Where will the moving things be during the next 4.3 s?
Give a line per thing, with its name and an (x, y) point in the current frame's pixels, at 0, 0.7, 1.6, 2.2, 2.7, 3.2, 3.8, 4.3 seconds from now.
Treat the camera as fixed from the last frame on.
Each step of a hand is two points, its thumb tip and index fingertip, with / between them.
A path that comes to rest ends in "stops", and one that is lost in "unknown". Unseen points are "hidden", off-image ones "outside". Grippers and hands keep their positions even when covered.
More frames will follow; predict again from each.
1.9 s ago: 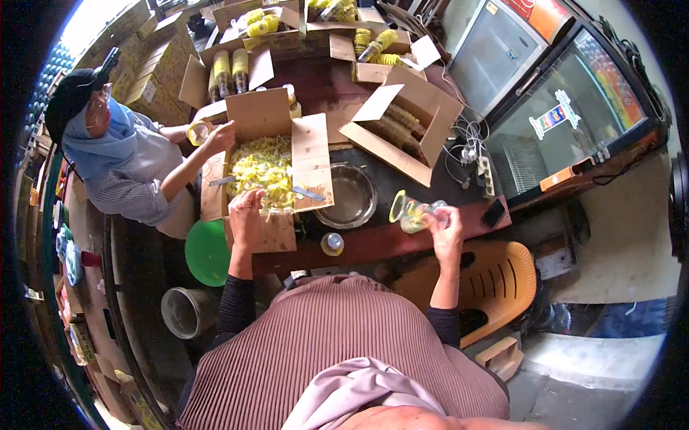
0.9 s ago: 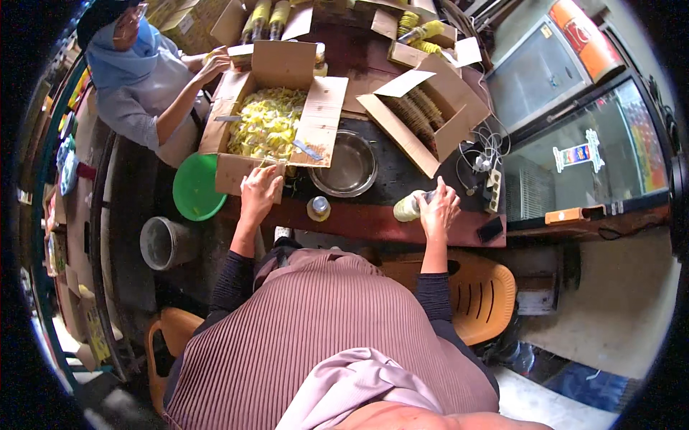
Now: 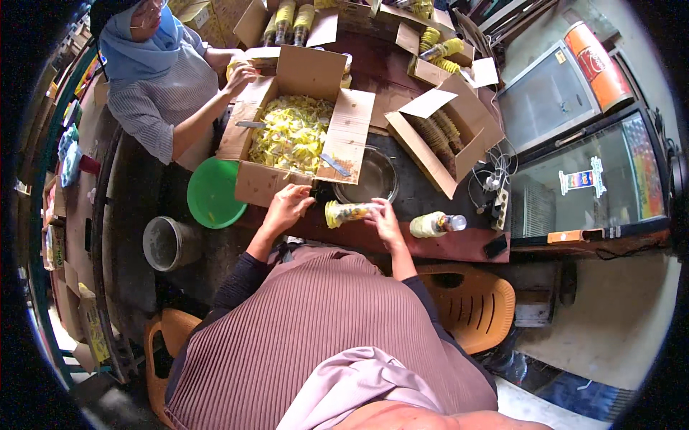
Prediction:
clear printed plastic cup with yellow lid remnant: (364, 211) (388, 211) (372, 196) (320, 154) (311, 157) (305, 174) (300, 170) (312, 176)
short stack of yellow-rimmed plastic cups: (344, 213) (339, 214) (334, 206) (326, 201) stops
left hand: (311, 197)/(309, 185) (327, 228)/(328, 204) (336, 221)/(343, 189) (282, 135)/(314, 142) (314, 171)/(317, 143) (309, 194)/(312, 166) (302, 194)/(310, 172) (312, 198)/(316, 170)
right hand: (370, 207)/(372, 197) (417, 213)/(412, 205) (403, 203)/(400, 195) (349, 158)/(350, 154) (337, 169)/(333, 167) (316, 172)/(325, 162) (312, 162)/(314, 170) (326, 161)/(321, 159)

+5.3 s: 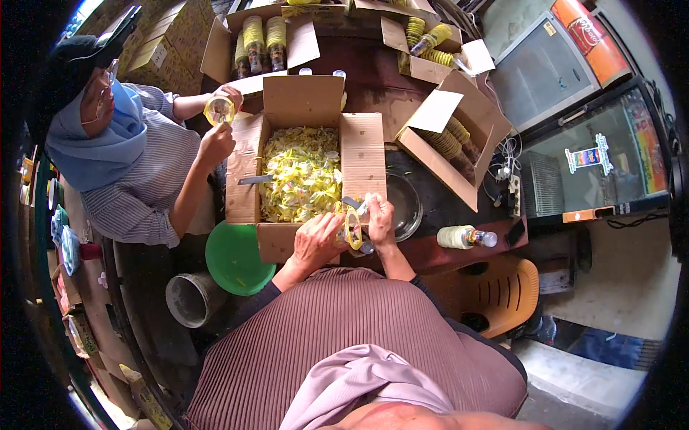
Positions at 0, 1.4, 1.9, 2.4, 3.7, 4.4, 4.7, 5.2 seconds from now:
clear printed plastic cup with yellow lid remnant: (349, 230) (312, 223) (312, 218) (302, 231) (263, 245) (280, 243) (298, 229) (313, 225)
small metal blade: (352, 203) (352, 203) (359, 205) (365, 198) (323, 222) (340, 209) (369, 197) (359, 200)
left hand: (348, 238)/(342, 214) (326, 232)/(311, 205) (326, 226)/(308, 198) (316, 238)/(297, 213) (280, 249)/(261, 233) (293, 244)/(274, 227) (314, 239)/(290, 208) (321, 235)/(302, 198)
right hand: (372, 194)/(368, 203) (386, 210)/(387, 207) (365, 207)/(370, 199) (370, 204)/(374, 198) (336, 227)/(332, 225) (353, 215)/(349, 209) (373, 206)/(375, 200) (368, 198)/(374, 192)

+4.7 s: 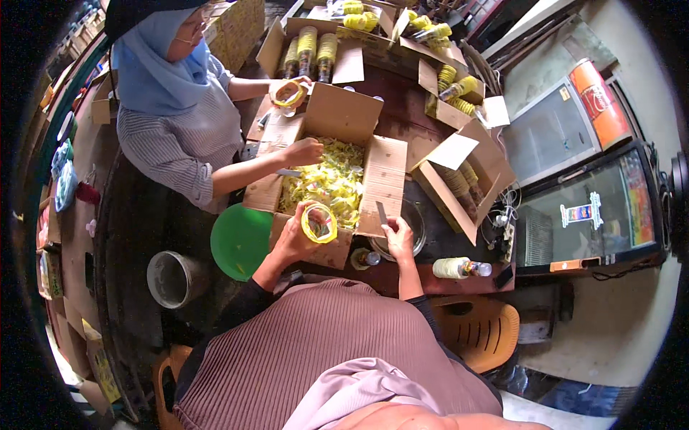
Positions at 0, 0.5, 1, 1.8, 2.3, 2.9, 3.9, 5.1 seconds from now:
clear printed plastic cup with yellow lid remnant: (319, 224) (332, 223) (352, 241) (356, 249) (368, 237) (357, 242) (361, 275) (352, 363)
left hand: (331, 237)/(316, 202) (337, 235)/(329, 196) (352, 252)/(355, 216) (355, 268)/(359, 236) (367, 249)/(363, 215) (355, 254)/(352, 219) (367, 288)/(365, 284) (353, 321)/(355, 329)
right hand: (384, 223)/(387, 218) (382, 214)/(388, 209) (354, 226)/(361, 223) (363, 235)/(361, 242) (382, 210)/(371, 215) (365, 234)/(368, 241) (379, 271)/(376, 275) (362, 342)/(369, 331)

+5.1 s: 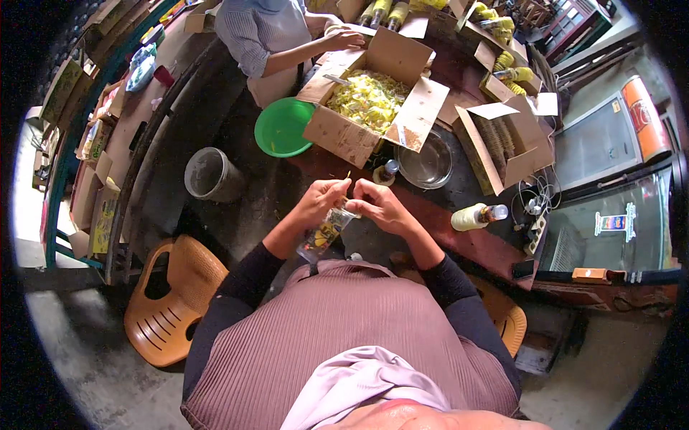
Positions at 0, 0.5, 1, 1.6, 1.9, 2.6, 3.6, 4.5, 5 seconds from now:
clear printed plastic cup with yellow lid remnant: (327, 230) (293, 282) (210, 237) (309, 213) (332, 185) (322, 120) (334, 114) (371, 135) (368, 140)
left hand: (346, 178)/(346, 196) (340, 222)/(339, 242) (197, 168)/(213, 198) (327, 221)/(309, 176) (348, 205)/(337, 153) (335, 136)/(327, 96) (339, 123)/(335, 99) (372, 146)/(376, 131) (366, 150)/(372, 141)
right hand: (346, 203)/(358, 200) (340, 263)/(366, 248) (425, 242)/(436, 237) (390, 231)/(391, 224) (385, 217)/(387, 211) (389, 155)/(392, 150) (370, 119)/(375, 112) (376, 128)/(381, 126) (371, 132)/(377, 135)

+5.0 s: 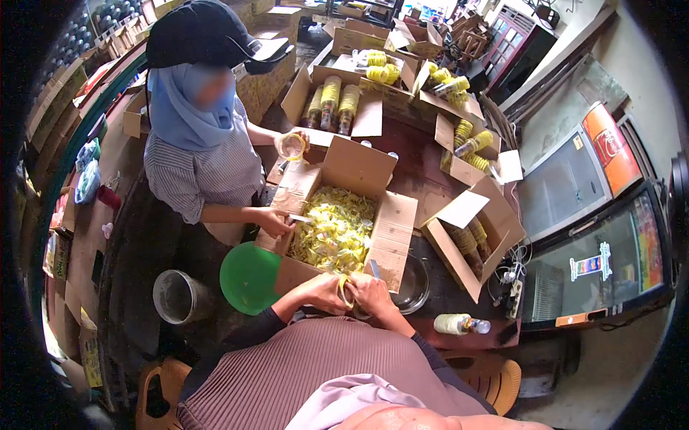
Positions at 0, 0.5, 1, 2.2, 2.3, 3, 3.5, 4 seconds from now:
clear printed plastic cup with yellow lid remnant: (344, 291) (354, 297) (356, 293) (340, 281) (339, 282) (335, 276) (301, 233) (326, 252)
left hand: (346, 307)/(349, 291) (352, 313)/(357, 294) (358, 302)/(362, 284) (342, 271)/(349, 267) (342, 270)/(349, 268) (338, 264)/(344, 267) (302, 226)/(309, 223) (323, 236)/(331, 236)
right hand: (346, 282)/(352, 280) (366, 278)/(360, 289) (368, 274)/(367, 282) (347, 279)/(354, 284) (346, 279)/(353, 283) (340, 289)/(349, 292) (351, 285)/(356, 288) (360, 260)/(371, 259)

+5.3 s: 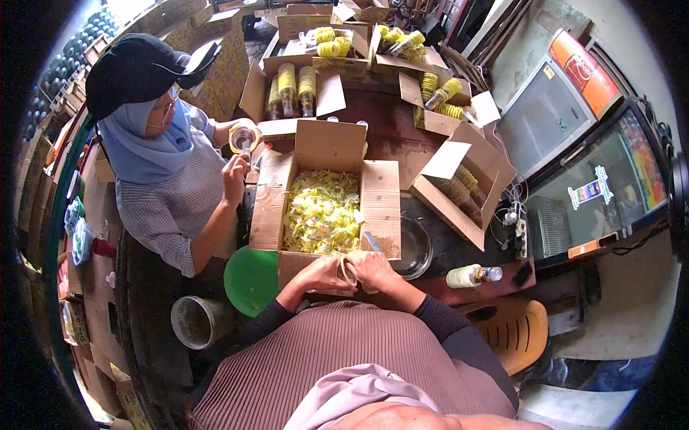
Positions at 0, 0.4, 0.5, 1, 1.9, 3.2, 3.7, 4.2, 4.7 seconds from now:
clear printed plastic cup with yellow lid remnant: (347, 272) (338, 258) (341, 252) (345, 246) (335, 252) (337, 263) (341, 249) (322, 233) (340, 248)
left hand: (353, 284)/(353, 265) (346, 273)/(344, 251) (349, 264)/(344, 244) (347, 249)/(338, 232) (339, 266)/(339, 237) (344, 274)/(341, 240) (350, 260)/(345, 235) (335, 240)/(322, 212) (348, 246)/(335, 219)
right hand: (346, 264)/(351, 257) (345, 238)/(345, 246) (348, 226)/(344, 238) (353, 217)/(347, 218) (359, 228)/(365, 226) (336, 274)/(340, 271) (345, 258)/(346, 258) (366, 239)/(361, 224) (361, 247)/(363, 241)

